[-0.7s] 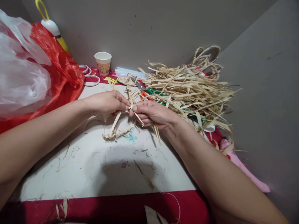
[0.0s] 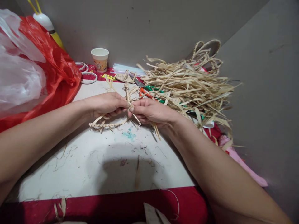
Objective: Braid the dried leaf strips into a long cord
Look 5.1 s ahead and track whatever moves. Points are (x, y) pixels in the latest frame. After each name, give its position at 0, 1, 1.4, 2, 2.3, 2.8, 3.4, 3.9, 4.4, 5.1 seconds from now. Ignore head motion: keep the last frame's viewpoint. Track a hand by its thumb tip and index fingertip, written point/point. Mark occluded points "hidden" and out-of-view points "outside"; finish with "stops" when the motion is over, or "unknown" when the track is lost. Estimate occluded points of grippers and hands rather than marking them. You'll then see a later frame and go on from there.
braided dried leaf cord: (119, 121) (116, 121) (115, 118) stops
left hand: (131, 109)/(126, 113) (130, 109)/(121, 109) (133, 109)/(130, 114) (134, 110)/(129, 115) stops
right hand: (128, 111)/(130, 116) (126, 117)/(127, 124) (122, 138)/(131, 146) (193, 83)/(188, 89) (213, 65)/(196, 65) (193, 79)/(192, 78) (164, 79)/(157, 82) (210, 95)/(186, 97) (179, 118)/(166, 116) (228, 50)/(225, 45)

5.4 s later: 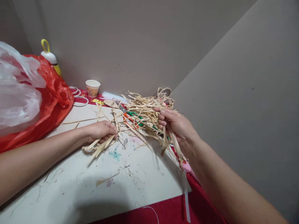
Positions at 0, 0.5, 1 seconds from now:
loose dried leaf strip: (167, 129) (149, 147) (137, 156)
right hand: (158, 111)/(155, 110) (134, 129)/(139, 135) (125, 134)/(128, 140)

